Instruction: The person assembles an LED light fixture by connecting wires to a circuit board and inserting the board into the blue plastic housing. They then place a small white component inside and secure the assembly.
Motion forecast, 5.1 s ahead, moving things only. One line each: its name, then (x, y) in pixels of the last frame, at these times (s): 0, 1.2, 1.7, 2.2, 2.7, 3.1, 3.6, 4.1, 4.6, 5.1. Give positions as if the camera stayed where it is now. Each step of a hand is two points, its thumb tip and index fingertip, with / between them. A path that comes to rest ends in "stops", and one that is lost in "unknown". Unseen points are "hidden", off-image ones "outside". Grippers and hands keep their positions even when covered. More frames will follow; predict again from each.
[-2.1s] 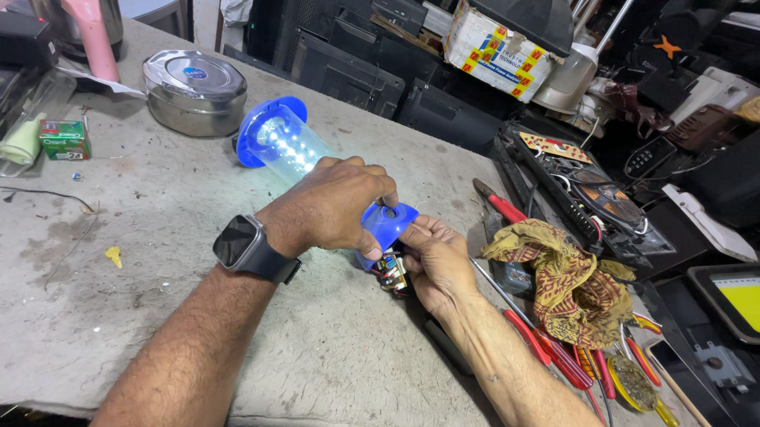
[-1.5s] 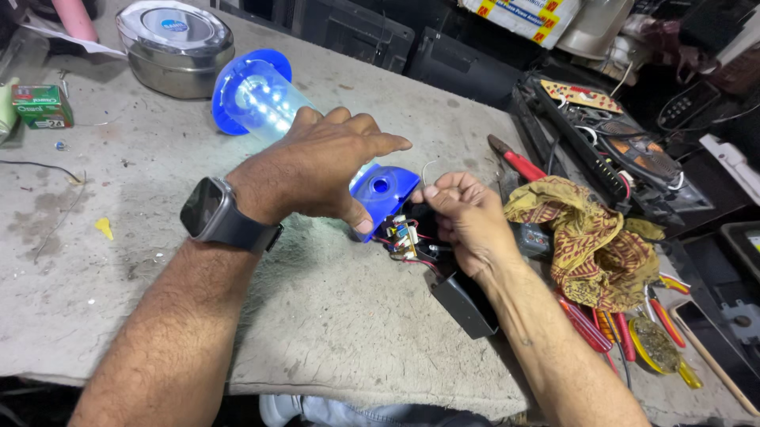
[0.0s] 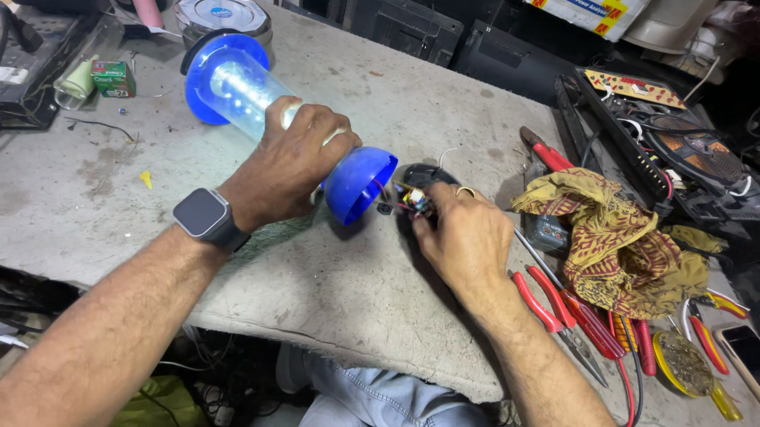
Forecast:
blue LED lantern with clear tube: (289, 130) (290, 123) (283, 120) (281, 122) (282, 125) (281, 124) (280, 126) (285, 130) (285, 128) (274, 121)
small circuit board with wires: (414, 202) hidden hidden hidden hidden hidden (397, 201) (397, 201) (393, 204) (373, 213)
small white component: hidden hidden hidden hidden hidden hidden (443, 222) (396, 280) stops
left hand: (321, 177)/(358, 142) (326, 182)/(357, 141) (317, 178)/(353, 142) (326, 185)/(355, 147) (329, 193)/(353, 149) (327, 196)/(351, 149) (314, 193)/(350, 149) (309, 190)/(349, 151) (314, 186)/(348, 148) (318, 192)/(340, 141)
right hand: (419, 221)/(433, 195) (358, 207)/(364, 204) (349, 208)/(362, 198) (352, 205)/(347, 200) (361, 210)/(362, 204) (346, 208)/(344, 196) (419, 241)/(422, 229) (403, 232)/(427, 184) (403, 233)/(400, 217) (391, 233)/(392, 209)

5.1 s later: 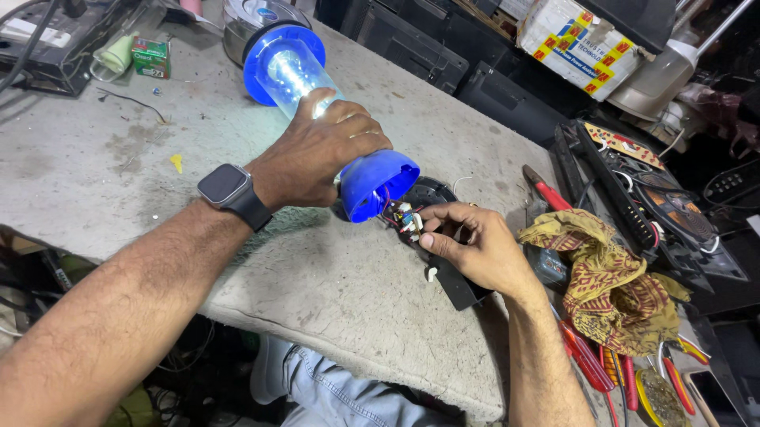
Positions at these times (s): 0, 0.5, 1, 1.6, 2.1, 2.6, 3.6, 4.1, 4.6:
small circuit board with wires: (406, 222) (402, 221) (403, 221) (394, 218) (410, 223) (391, 218) (395, 215) (391, 216) (407, 214)
black rectangular battery: (461, 282) (461, 282) (461, 282) (461, 282) (446, 293) (436, 281) stops
round black base cover: (430, 200) (430, 200) (430, 200) (430, 200) (430, 200) (396, 212) hidden hidden hidden
left hand: (355, 195)/(389, 151) (349, 188)/(385, 151) (358, 180)/(383, 137) (357, 183)/(383, 138) (354, 187)/(383, 144) (356, 181)/(382, 140) (366, 180)/(380, 143) (370, 194)/(386, 155) (372, 181)/(388, 154)
right hand: (423, 243)/(424, 221) (410, 256)/(396, 196) (429, 226)/(429, 193) (403, 249)/(395, 194) (407, 250)/(418, 209) (388, 247)/(399, 196) (384, 232)/(411, 203) (376, 237)/(411, 203) (412, 233)/(421, 212)

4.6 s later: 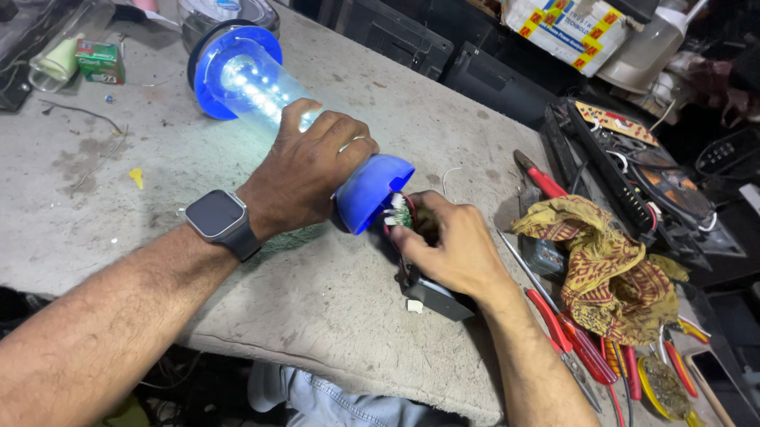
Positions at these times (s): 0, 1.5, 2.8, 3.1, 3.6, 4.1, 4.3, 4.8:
blue LED lantern with clear tube: (303, 130) (299, 115) (297, 105) (300, 108) (303, 111) stops
small circuit board with wires: (397, 213) (394, 207) (425, 175) (425, 188) (415, 194) (391, 221) (385, 230) (403, 230)
round black base cover: hidden (407, 182) (382, 205) stops
left hand: (357, 181)/(372, 153) (341, 176)/(371, 130) (338, 170)/(373, 80) (344, 169)/(375, 82) (339, 169)/(376, 85) (341, 173)/(372, 87) stops
right hand: (403, 234)/(411, 210) (412, 225)/(408, 208) (421, 199)/(430, 152) (414, 207)/(431, 166) (406, 191)/(425, 167) (390, 207)/(397, 189) (389, 219)/(391, 186) (404, 231)/(402, 168)

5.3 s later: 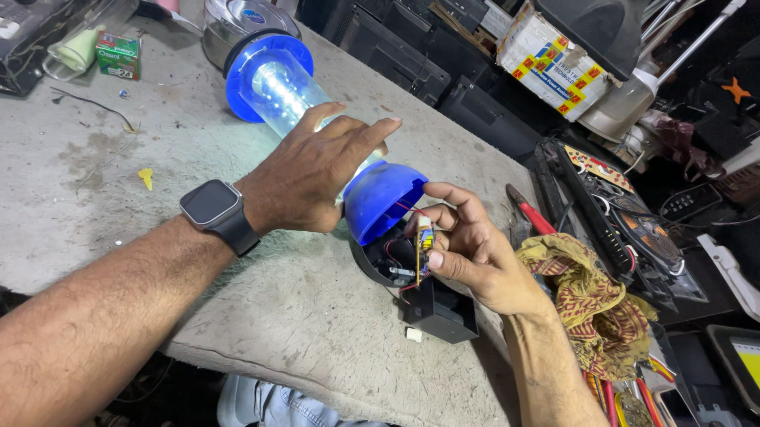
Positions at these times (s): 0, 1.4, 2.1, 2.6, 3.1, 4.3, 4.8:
small circuit board with wires: (423, 248) (409, 222) (415, 222) (406, 222) (399, 220) (390, 227) (383, 229)
round black base cover: (385, 254) (434, 194) (436, 200) stops
left hand: (352, 201)/(394, 122) (356, 199)/(397, 148) (354, 187)/(401, 144) (353, 197)/(398, 147) (352, 197)/(399, 150) (353, 204)/(402, 158) (356, 209)/(404, 164)
right hand: (429, 259)/(428, 192) (415, 233)/(421, 234) (421, 233)/(420, 236) (411, 235)/(412, 237) (398, 237)/(397, 236) (408, 264)/(412, 229) (395, 249)/(395, 232)

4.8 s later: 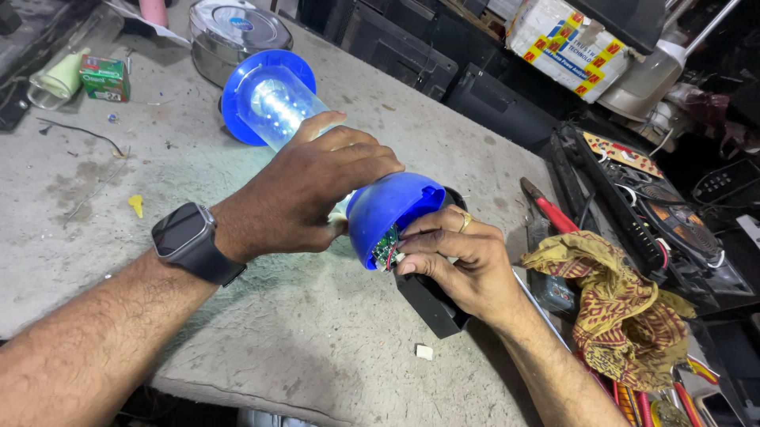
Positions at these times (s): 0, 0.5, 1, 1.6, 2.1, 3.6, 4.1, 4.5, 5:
blue LED lantern with clear tube: (328, 158) (333, 161) (371, 159) (359, 149) (359, 153) (354, 153) (353, 154) (351, 154) (345, 151)
small circuit board with wires: (387, 249) (399, 244) (470, 230) (472, 199) (472, 203) (464, 211) (463, 211) (460, 211) (453, 209)
round black base cover: (443, 210) (443, 210) (458, 268) (435, 261) stops
left hand: (358, 228)/(405, 180) (353, 231)/(407, 172) (413, 229)/(434, 138) (425, 207)/(436, 124) (428, 213)/(437, 130) (415, 216)/(436, 132) (419, 220)/(432, 136) (415, 221)/(430, 135) (393, 224)/(428, 132)
right hand: (402, 270)/(401, 251) (409, 279)/(420, 231) (454, 254)/(485, 222) (452, 219)/(477, 187) (450, 224)/(474, 192) (440, 233)/(467, 203) (439, 232)/(466, 203) (436, 234)/(462, 205) (430, 233)/(455, 203)

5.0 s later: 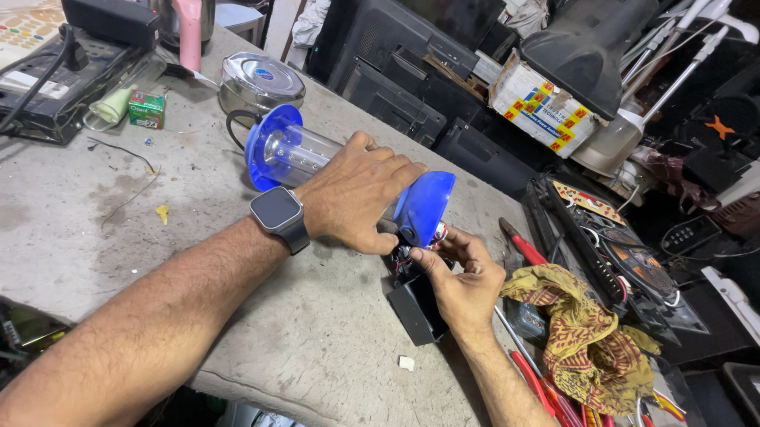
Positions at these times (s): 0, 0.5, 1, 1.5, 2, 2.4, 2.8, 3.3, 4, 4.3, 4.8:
left hand: (386, 242)/(418, 167) (399, 244)/(416, 166) (395, 240)/(412, 163) (371, 233)/(414, 162) (389, 233)/(412, 163) stops
right hand: (417, 253)/(440, 229) (412, 252)/(437, 226) (412, 247)/(434, 221) (411, 246)/(435, 223) (410, 246)/(432, 222) (404, 247)/(427, 223) stops

